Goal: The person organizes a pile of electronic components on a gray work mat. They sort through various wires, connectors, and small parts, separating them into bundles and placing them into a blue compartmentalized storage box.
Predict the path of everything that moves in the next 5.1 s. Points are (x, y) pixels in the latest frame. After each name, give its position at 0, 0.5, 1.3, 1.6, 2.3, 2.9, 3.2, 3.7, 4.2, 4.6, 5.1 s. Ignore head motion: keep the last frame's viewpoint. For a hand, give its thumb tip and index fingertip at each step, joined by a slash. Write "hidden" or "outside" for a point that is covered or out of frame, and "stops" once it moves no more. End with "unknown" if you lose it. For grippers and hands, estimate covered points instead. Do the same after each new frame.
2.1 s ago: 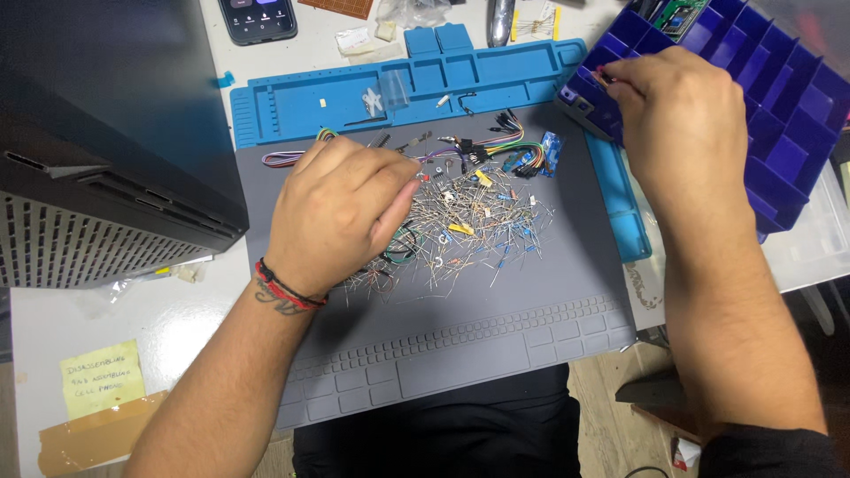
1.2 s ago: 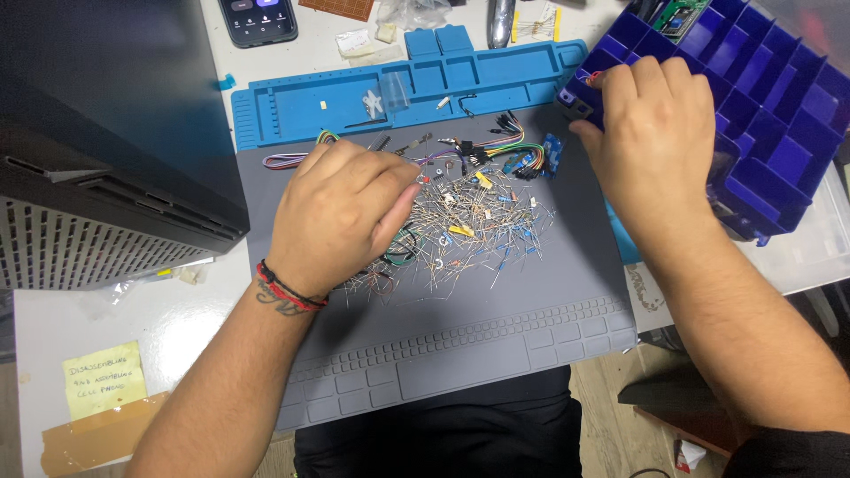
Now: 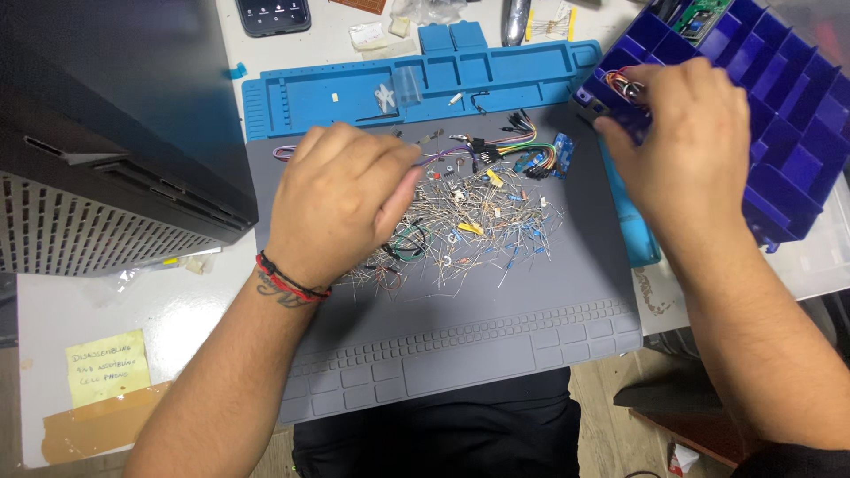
left hand: (418, 167)/(414, 157) (350, 163)/(356, 148) (381, 184)/(373, 177) (381, 180)/(374, 146) (370, 164)/(372, 170) (412, 166)/(415, 167) (429, 179)/(438, 173) (440, 190)/(443, 184) (402, 155)/(402, 141) (350, 140)/(369, 123) (345, 203)/(345, 182)
right hand: (605, 123)/(628, 75) (594, 129)/(634, 61) (503, 164)/(518, 115) (449, 175)/(447, 150) (451, 184)/(448, 159) (444, 189)/(441, 169) (450, 202)/(451, 196) (640, 86)/(649, 55) (633, 84)/(619, 74) (658, 102)/(614, 81) (600, 115)/(599, 88)

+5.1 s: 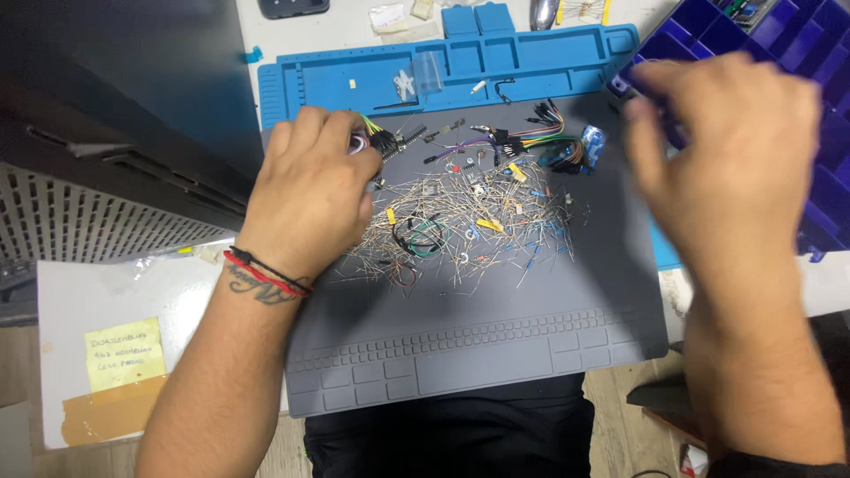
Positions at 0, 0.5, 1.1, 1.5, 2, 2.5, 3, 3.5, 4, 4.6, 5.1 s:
sensor module with white dome: hidden (412, 174) (470, 176) (720, 13) (685, 27) stops
yellow-green multicolor jumper wire bundle: (373, 130) (373, 130) (373, 130) (373, 130) (373, 130) (373, 130) (373, 130) (373, 130) (373, 130) (357, 115) (449, 140)
left hand: (362, 196)/(363, 174) (415, 181)/(407, 174) (458, 174)/(460, 153) (457, 174)/(457, 150) (455, 175)/(455, 152) (433, 157)/(431, 133) (328, 111)/(335, 76) (370, 165)/(330, 138) (319, 140)/(325, 134) (354, 145)/(337, 138) (427, 156)/(431, 143)
right hand: (638, 107)/(639, 78) (459, 218)/(460, 179) (469, 194)/(479, 153) (709, 39)/(727, 13) (693, 22)/(717, 7) (709, 55)/(707, 37) (481, 165)/(471, 137) (540, 134)/(540, 104) (528, 141)/(519, 115) (527, 140)/(523, 113) (477, 195)/(486, 128)

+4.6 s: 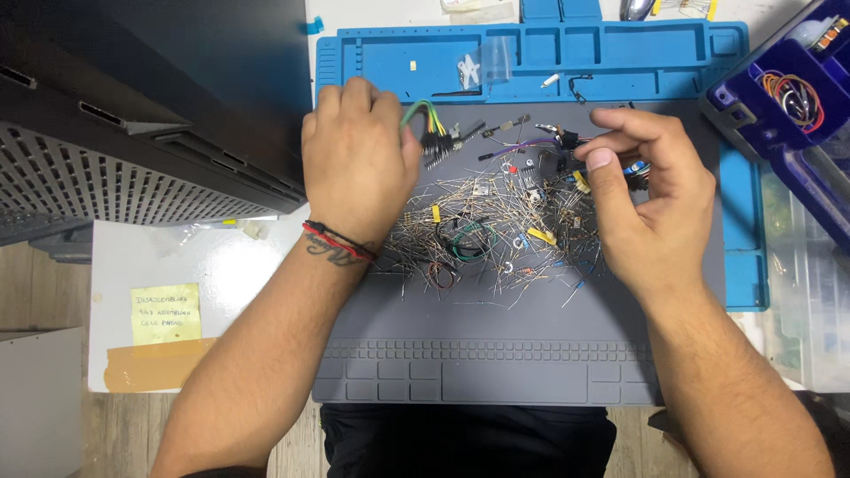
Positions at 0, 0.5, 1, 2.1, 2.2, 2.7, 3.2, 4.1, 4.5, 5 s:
yellow-green multicolor jumper wire bundle: (420, 114) (521, 167) (577, 193) (594, 216) (795, 249) outside outside outside outside outside
purple and white jumper wire bundle: (377, 153) (377, 153) (377, 153) (377, 153) (377, 153) (377, 153) (377, 153) (377, 153) (388, 151) (401, 149)
left hand: (404, 130)/(388, 121) (485, 157)/(491, 141) (540, 235)/(550, 161) (548, 261)/(569, 210) (534, 225)/(557, 171) (530, 216)/(538, 189) (524, 213)/(528, 206) (524, 209)/(529, 206) (436, 130)/(467, 97) (398, 163)/(378, 154)
right hand: (599, 149)/(600, 117) (532, 203)/(554, 130) (526, 201)/(551, 168) (541, 222)/(553, 187) (748, 213)/(722, 192) unknown

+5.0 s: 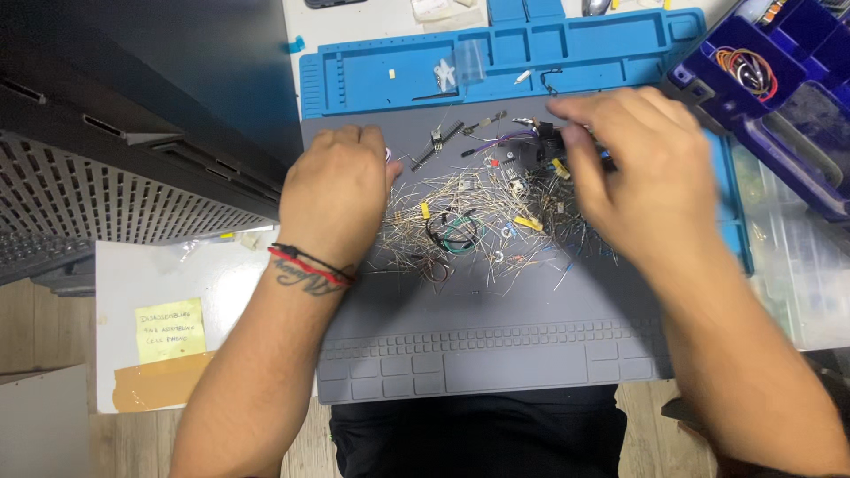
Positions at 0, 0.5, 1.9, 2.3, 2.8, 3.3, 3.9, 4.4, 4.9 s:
purple and white jumper wire bundle: (388, 154) (384, 129) (459, 165) (473, 173) hidden hidden (465, 192) (432, 158) (447, 176)
rainbow jumper wire bundle: (584, 146) (584, 146) (578, 142) (566, 150) (546, 163) (534, 175) (514, 159) (552, 143) (552, 163)
left hand: (386, 168)/(366, 161) (383, 141)/(369, 134) (482, 171)/(484, 149) (486, 184)/(494, 136) (507, 193)/(507, 151) (527, 203)/(524, 149) (508, 185)/(503, 146) (472, 141)/(483, 145) (495, 162)/(508, 150)
right hand: (576, 128)/(557, 114) (593, 109)/(577, 92) (595, 129)/(592, 107) (576, 138)/(569, 119) (554, 151)/(573, 129) (540, 164)/(548, 158) (517, 198)/(524, 162) (559, 152)/(572, 127) (546, 183)/(574, 148)

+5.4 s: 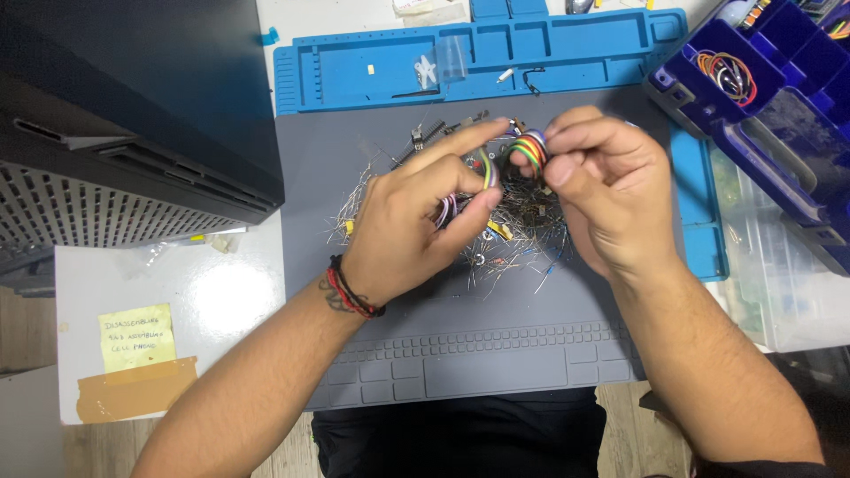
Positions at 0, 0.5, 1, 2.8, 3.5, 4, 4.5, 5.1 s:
purple and white jumper wire bundle: (448, 208) (446, 215) (440, 208) hidden hidden (451, 239) (431, 218) (445, 196)
rainbow jumper wire bundle: (527, 150) (515, 161) (507, 159) (495, 218) (496, 173) (521, 190) (537, 173) (538, 152)
left hand: (495, 194)/(476, 206) (501, 196)/(502, 187) (478, 182)/(513, 156) (493, 230)/(483, 224) (484, 195)/(504, 178) (476, 225)/(527, 211) (483, 196)/(507, 168) (460, 200)/(471, 131)
right hand: (550, 173)/(556, 148) (535, 174)/(555, 144) (512, 187)/(525, 143) outside (482, 205)/(489, 133) (495, 219)/(498, 155) (515, 190)/(511, 149) (544, 165)/(521, 137)

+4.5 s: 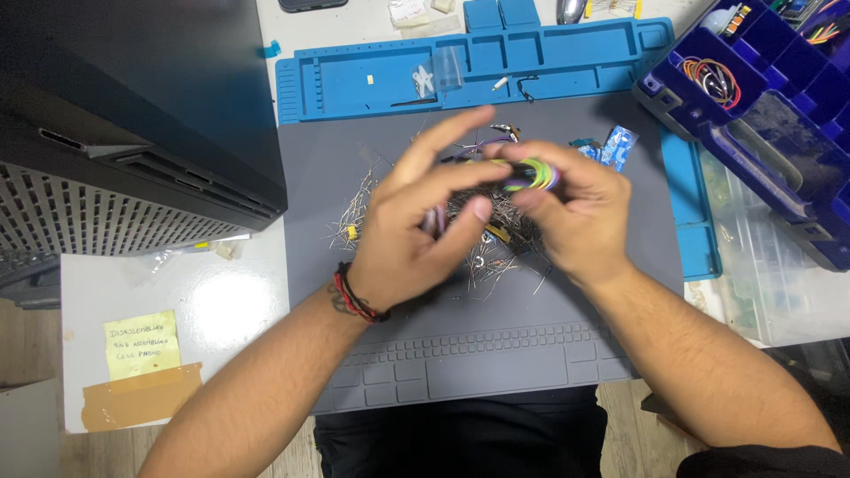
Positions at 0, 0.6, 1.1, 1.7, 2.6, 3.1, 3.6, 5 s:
purple and white jumper wire bundle: (434, 220) (446, 200) (426, 172) stops
rainbow jumper wire bundle: (534, 175) (534, 156) (515, 215) (518, 218) (514, 219) (518, 214) (508, 217) outside
left hand: (483, 198)/(505, 171) (460, 203)/(470, 137) (492, 216)/(504, 219) (494, 229)/(521, 207) (494, 224)/(510, 237) (496, 227)/(494, 242) (498, 235)/(496, 252) (487, 205)/(492, 210)
right hand: (514, 192)/(508, 154) (540, 168)/(518, 142) (513, 240)/(483, 198) (504, 241)/(485, 205) (495, 249)/(485, 204) (497, 236)/(491, 209) (523, 264)/(490, 198) outside

